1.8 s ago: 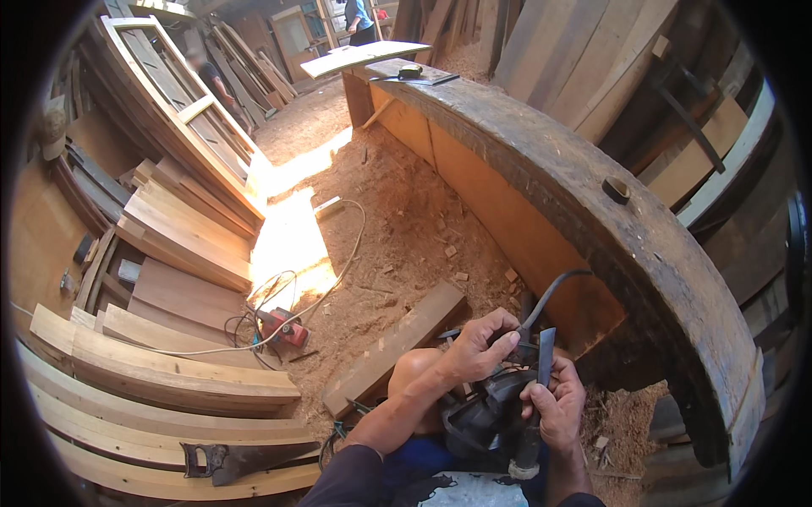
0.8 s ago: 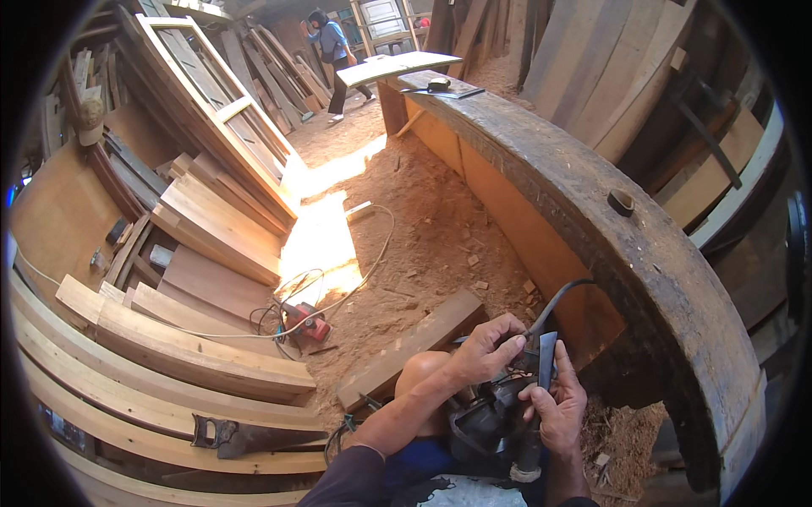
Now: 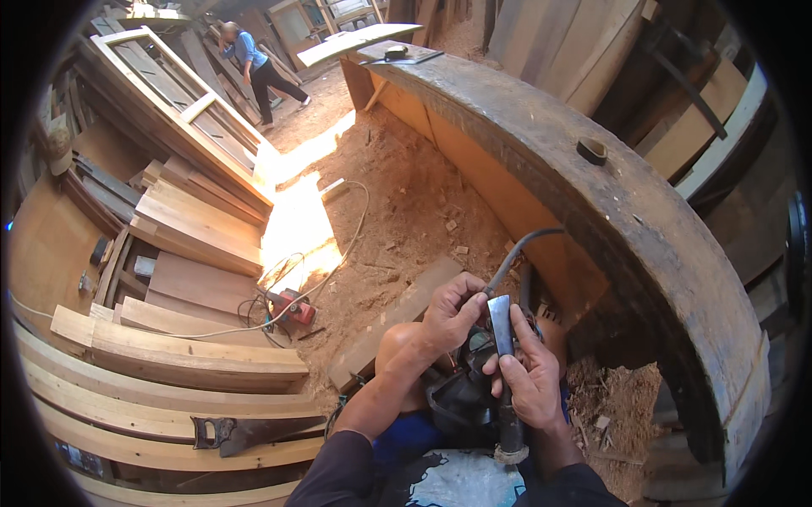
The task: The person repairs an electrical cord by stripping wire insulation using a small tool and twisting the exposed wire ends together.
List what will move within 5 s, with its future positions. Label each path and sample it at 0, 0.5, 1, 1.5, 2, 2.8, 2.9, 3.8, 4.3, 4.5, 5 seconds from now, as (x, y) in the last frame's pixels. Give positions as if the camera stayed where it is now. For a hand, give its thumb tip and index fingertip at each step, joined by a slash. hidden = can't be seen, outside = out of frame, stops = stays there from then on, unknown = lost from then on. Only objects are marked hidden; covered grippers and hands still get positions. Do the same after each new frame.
grey electrical cord: (510, 259) (520, 261) (521, 243) (526, 250) stops
left hand: (484, 299)/(489, 297) (494, 304)/(498, 300) (489, 300)/(492, 299) (491, 306)/(495, 303) (494, 308)/(495, 306) (494, 309)/(500, 304) (493, 310)/(500, 304) (492, 315)/(500, 308) stops
right hand: (506, 361)/(513, 313) (501, 363)/(512, 314) (503, 365)/(513, 316) (502, 365)/(509, 318) (502, 369)/(508, 322) (513, 358)/(494, 355) (509, 358)/(492, 356) (510, 359)/(493, 357) (514, 356)/(496, 357) stops

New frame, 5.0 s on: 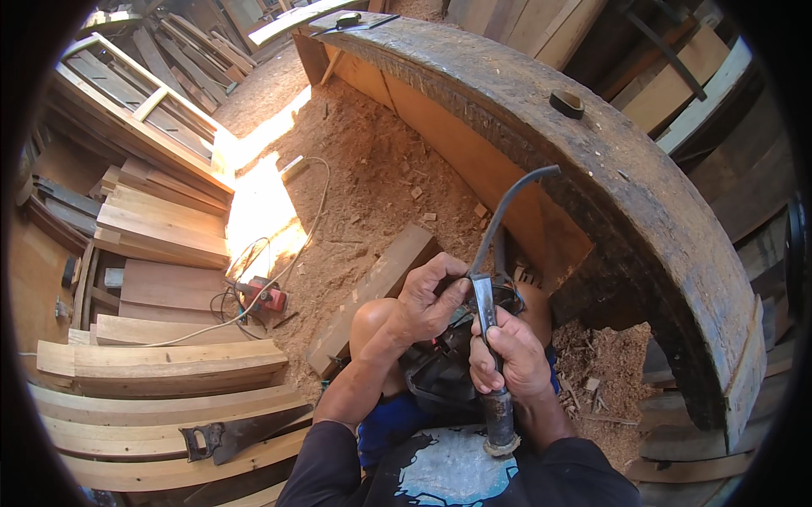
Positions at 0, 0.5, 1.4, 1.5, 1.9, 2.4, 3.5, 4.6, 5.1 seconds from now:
steel chisel with dark handle: (494, 364) (528, 252) (509, 254) (512, 256) (513, 274) (504, 277) (529, 279) (551, 341) (554, 413)
grey electrical cord: (497, 214) (492, 256) (480, 270) (482, 272) (481, 284) (481, 285) (492, 264) (484, 222) (488, 230)
black circular saw: (444, 370) (468, 355) (465, 353) (468, 354) (470, 357) (468, 358) (468, 353) (466, 349) (461, 353)
left hand: (466, 284)/(469, 281) (467, 279)/(471, 282) (472, 283)/(476, 282) (473, 284)/(479, 285) (473, 292)/(478, 295) (473, 293)/(476, 293) (469, 288)/(477, 287) (448, 279)/(457, 275) (457, 283)/(463, 279)
right hand: (494, 328)/(477, 328) (501, 249)/(502, 230) (482, 276)/(481, 264) (480, 284)/(478, 273) (487, 291)/(479, 289) (489, 292)/(488, 292) (508, 255)/(501, 257) (546, 340)/(532, 332) (550, 319)/(554, 297)

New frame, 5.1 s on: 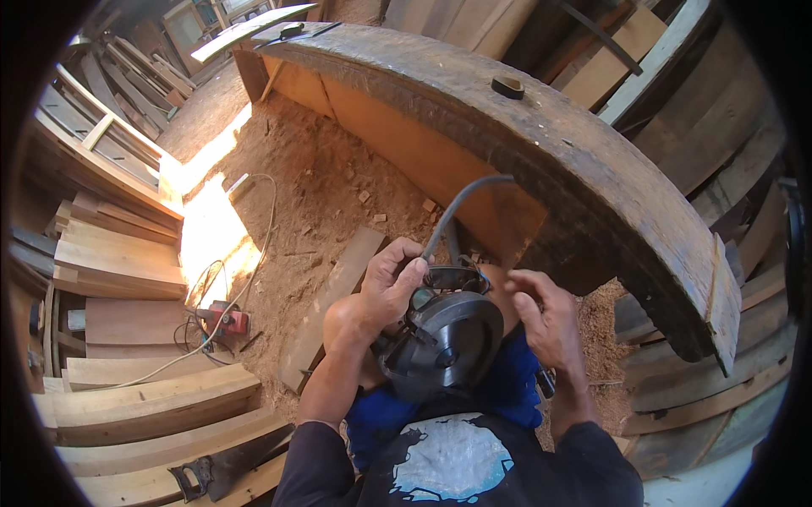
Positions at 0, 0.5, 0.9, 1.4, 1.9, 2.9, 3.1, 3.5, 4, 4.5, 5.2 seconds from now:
grey electrical cord: (448, 212) (422, 200) (393, 219) (440, 223) (458, 230) (443, 269) (438, 255) (455, 246) (452, 278) (428, 283) (453, 295)
black circular saw: (440, 336) (434, 344) (425, 355) (437, 348) (431, 343) (442, 344) (442, 344) (444, 344) (442, 350) (430, 351) (449, 358)
left hand: (425, 267)/(430, 263) (417, 265)/(424, 263) (399, 295)/(398, 295) (426, 287)/(417, 291) (424, 282)/(442, 286) (439, 284)/(448, 290) (442, 287)/(451, 285) (452, 293)/(450, 290) (441, 286)/(447, 285) (418, 294)/(429, 298) (442, 306)/(447, 314)
right hand: (521, 288)/(521, 269) (458, 326)/(456, 304) (443, 352)/(440, 325) (431, 241)/(439, 236) (455, 230)/(443, 232) (451, 270)/(441, 258) (450, 276)/(441, 262) (474, 266)/(462, 251) (451, 286)/(451, 276) (433, 286)/(424, 282) (469, 290)/(451, 297)

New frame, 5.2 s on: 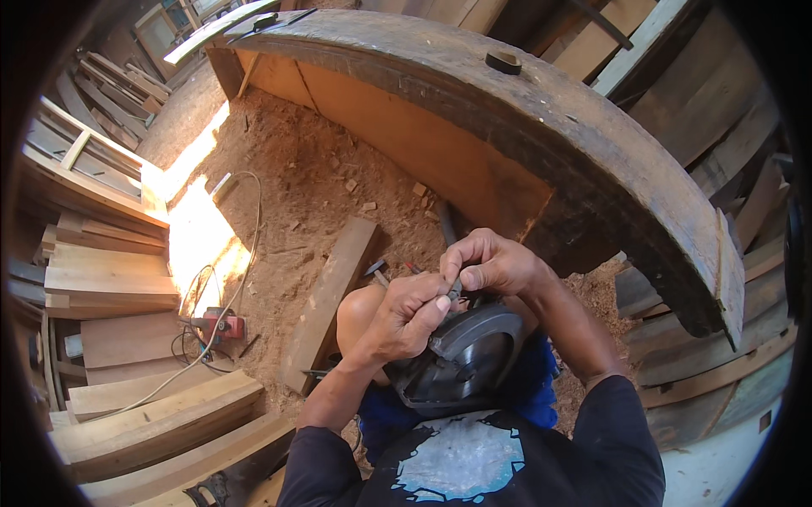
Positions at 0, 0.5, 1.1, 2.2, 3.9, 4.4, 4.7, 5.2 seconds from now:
grey electrical cord: (455, 286) (453, 269) (455, 262) (459, 249) (453, 274) (438, 273) (448, 263) (460, 242)
left hand: (445, 299)/(450, 306) (446, 285)/(450, 298) (452, 291)/(451, 298) (451, 286)/(453, 295) (447, 288)/(446, 292) (429, 280)/(440, 291) (435, 281)/(443, 290) (450, 283)/(444, 284)
right hand: (473, 280)/(453, 288) (462, 276)/(461, 255) (475, 285)/(458, 264) (467, 279)/(458, 263) (464, 281)/(468, 276) (451, 271)/(448, 268) (458, 272)/(452, 255) (466, 276)/(474, 270)

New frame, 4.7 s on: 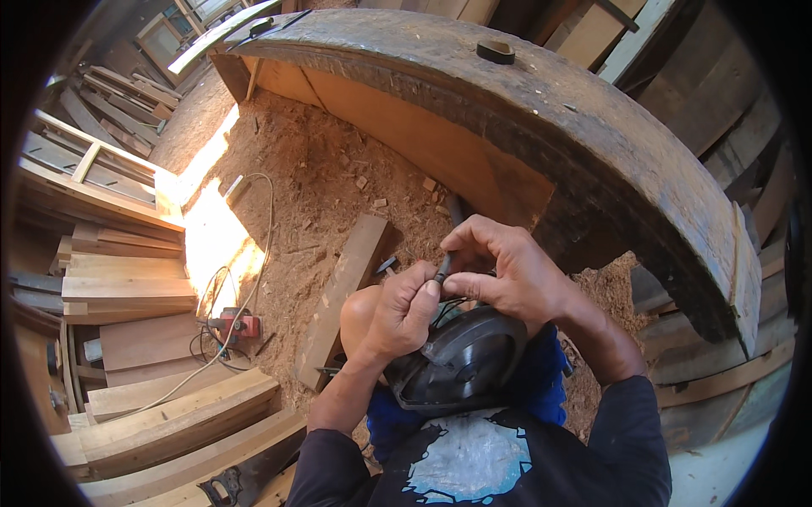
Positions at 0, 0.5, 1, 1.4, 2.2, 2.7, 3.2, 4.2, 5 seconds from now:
grey electrical cord: (444, 266) (458, 244) (456, 270) (436, 276) (449, 259) (454, 261) (427, 248) (444, 247) (436, 253)
left hand: (433, 285)/(441, 293) (448, 287)/(442, 287) (449, 285)/(440, 291) (424, 280)/(433, 296) (428, 270)/(434, 265) (439, 277)/(433, 285) (418, 260)/(436, 277) (442, 259)/(441, 252) (431, 259)/(435, 259)
right hand: (452, 277)/(448, 259) (463, 280)/(472, 273) (463, 283)/(472, 276) (451, 276)/(461, 274) (470, 262)/(468, 242) (481, 249)/(477, 241) (429, 246)/(428, 253) (455, 253)/(465, 242) (449, 255)/(453, 247)

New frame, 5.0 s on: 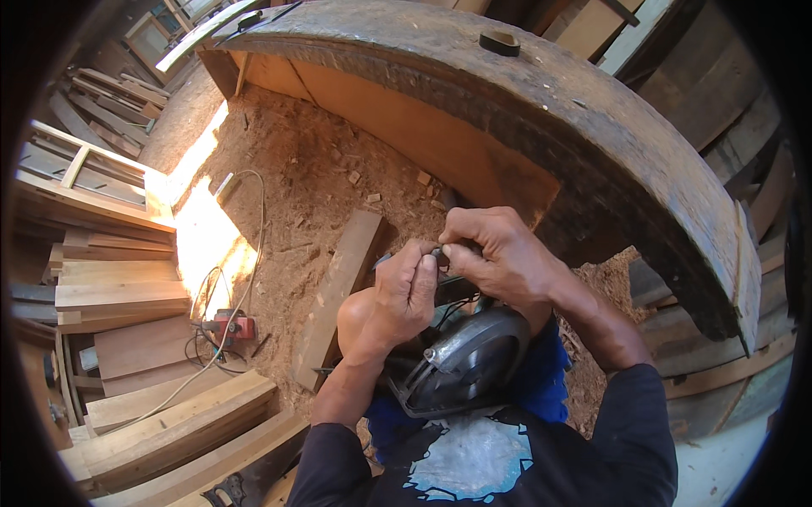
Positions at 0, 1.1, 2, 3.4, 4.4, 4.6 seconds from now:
grey electrical cord: (439, 252) (457, 255) (441, 204) (439, 253) (454, 271) (453, 270)
left hand: (434, 258)/(437, 258) (453, 273)/(459, 282) (445, 258)/(453, 263) (437, 258)/(453, 271) (449, 271)/(453, 298) (448, 270)/(452, 297)
right hand: (453, 255)/(457, 246) (452, 250)/(460, 251) (466, 237)/(456, 212) (444, 250)/(432, 248) (465, 262)/(442, 274) (464, 261)/(435, 266)

